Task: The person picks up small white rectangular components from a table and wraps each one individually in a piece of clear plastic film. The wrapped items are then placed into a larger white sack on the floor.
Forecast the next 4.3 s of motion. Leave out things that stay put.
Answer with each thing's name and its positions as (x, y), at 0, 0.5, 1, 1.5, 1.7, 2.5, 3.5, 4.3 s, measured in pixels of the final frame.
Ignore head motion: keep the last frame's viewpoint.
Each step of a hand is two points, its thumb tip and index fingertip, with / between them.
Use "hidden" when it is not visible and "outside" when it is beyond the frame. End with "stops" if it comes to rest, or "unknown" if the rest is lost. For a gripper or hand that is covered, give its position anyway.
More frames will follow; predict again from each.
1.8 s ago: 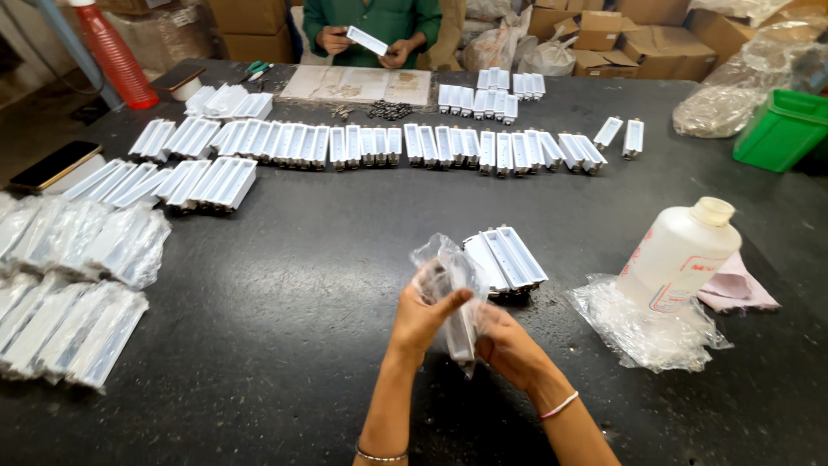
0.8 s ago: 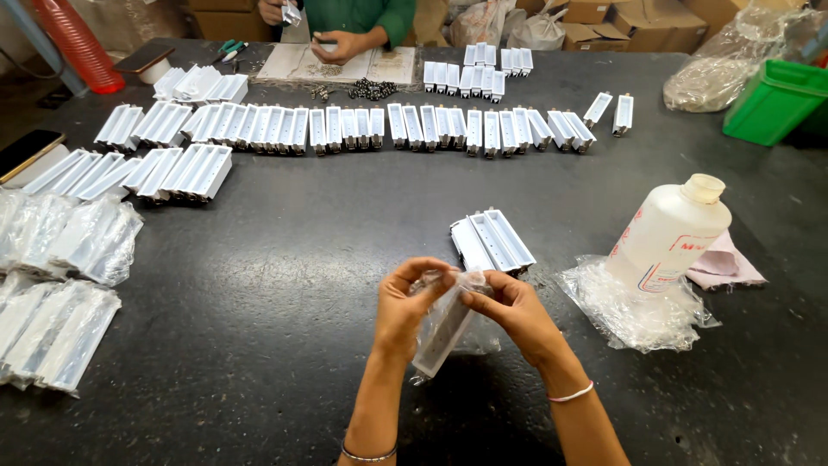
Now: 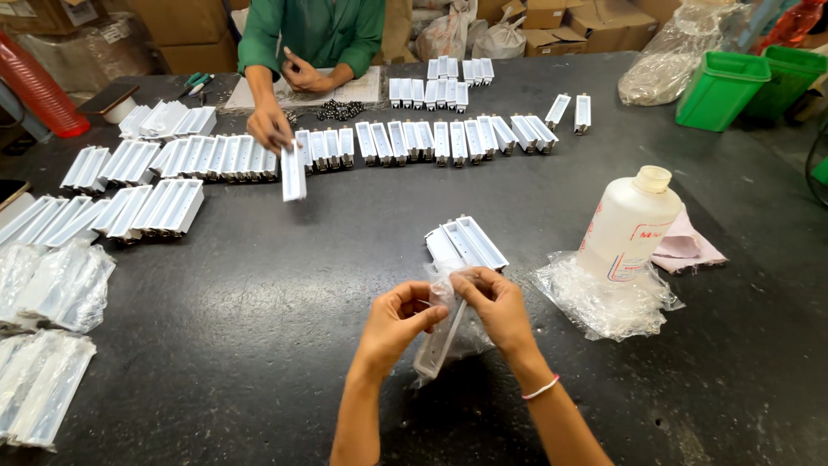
white rectangular component: (441, 330) (438, 337) (437, 337) (429, 335) (429, 332) (439, 315) (453, 312) (461, 304)
clear plastic film: (450, 317) (442, 319) (441, 314) (439, 307) (440, 306) (446, 303) (459, 302) (462, 299)
left hand: (443, 310)/(441, 293) (446, 306)/(422, 285) (447, 302)/(440, 282) (435, 297)/(441, 279) (435, 301)/(439, 279) (446, 305)/(435, 286) (458, 307)/(450, 289) (456, 305)/(458, 283)
right hand: (458, 281)/(454, 276) (451, 292)/(440, 281) (459, 283)/(449, 278) (463, 280)/(452, 281) (462, 283)/(455, 286) (460, 290)/(447, 279) (463, 287)/(464, 287) (471, 293)/(468, 288)

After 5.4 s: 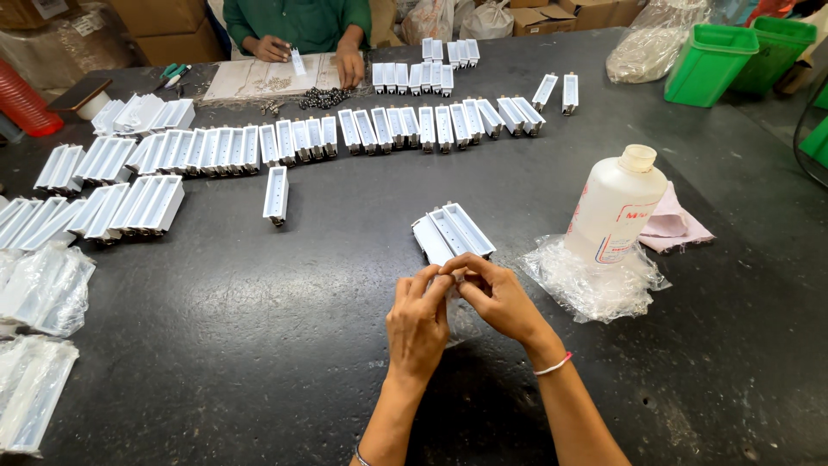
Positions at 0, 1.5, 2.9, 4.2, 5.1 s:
white rectangular component: (452, 300) (437, 320) (436, 314) (407, 326) (411, 322)
clear plastic film: (453, 295) (442, 290) (439, 313) (408, 322) (417, 318)
left hand: (445, 291)/(451, 275) (436, 281)/(434, 264) (439, 319)/(443, 281) (414, 330)/(409, 292) (405, 312)/(409, 298)
right hand: (461, 283)/(445, 274) (443, 289)/(437, 265) (452, 328)/(436, 296) (419, 328)/(405, 301) (426, 335)/(414, 303)

